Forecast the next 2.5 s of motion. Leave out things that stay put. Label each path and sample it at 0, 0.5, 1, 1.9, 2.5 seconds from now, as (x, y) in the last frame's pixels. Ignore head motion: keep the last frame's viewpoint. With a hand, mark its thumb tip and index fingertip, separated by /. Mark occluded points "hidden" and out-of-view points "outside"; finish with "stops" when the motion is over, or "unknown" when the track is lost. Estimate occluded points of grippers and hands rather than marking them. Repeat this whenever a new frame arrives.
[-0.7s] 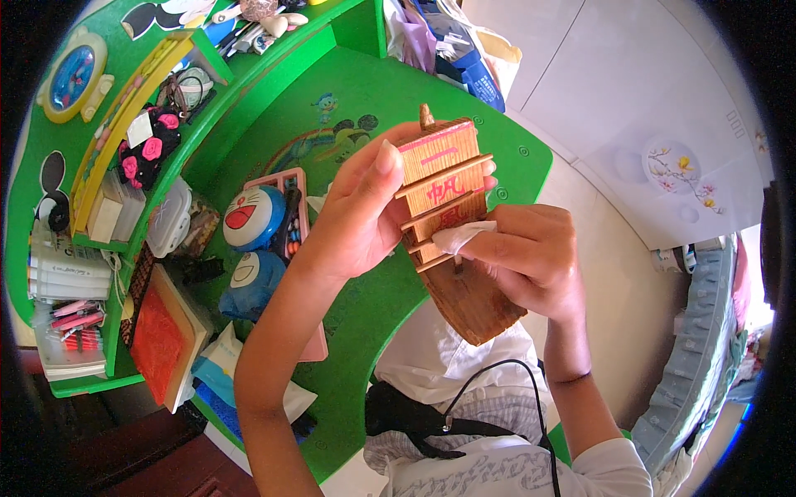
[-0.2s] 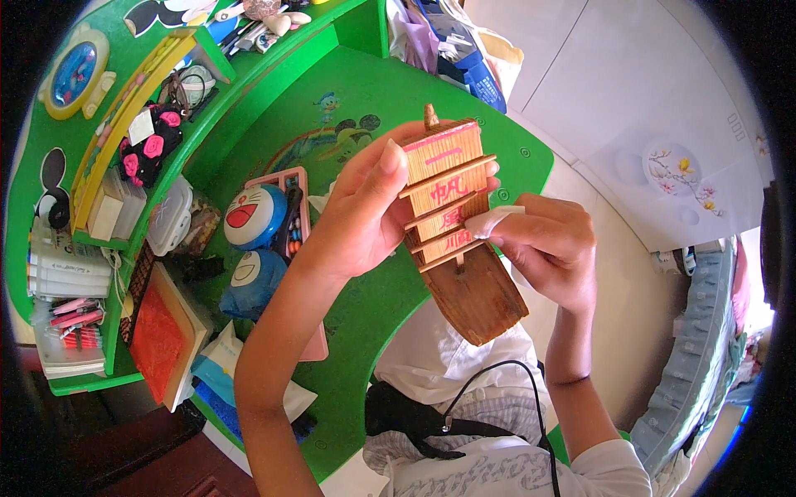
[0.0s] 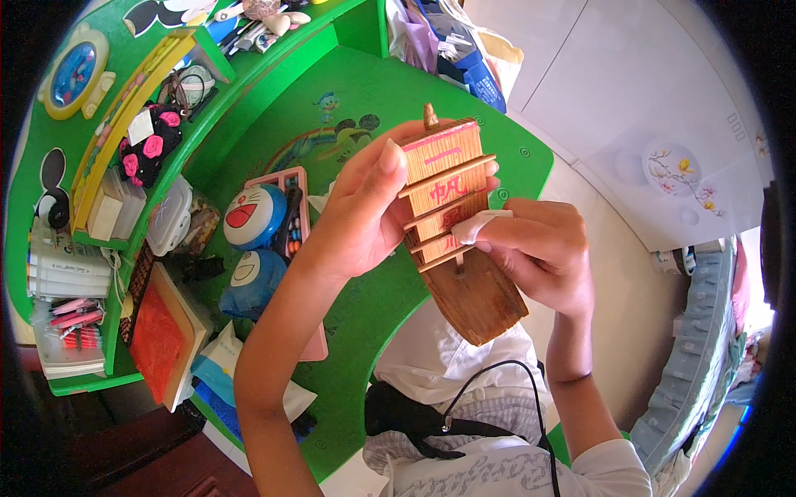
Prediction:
small white wipe: (475, 226) (476, 222) (482, 218) (447, 233) (423, 242)
right hand: (489, 245)/(476, 233) (485, 241)/(479, 230) (487, 231)/(483, 225) (469, 260)/(458, 243) (453, 266)/(437, 248)

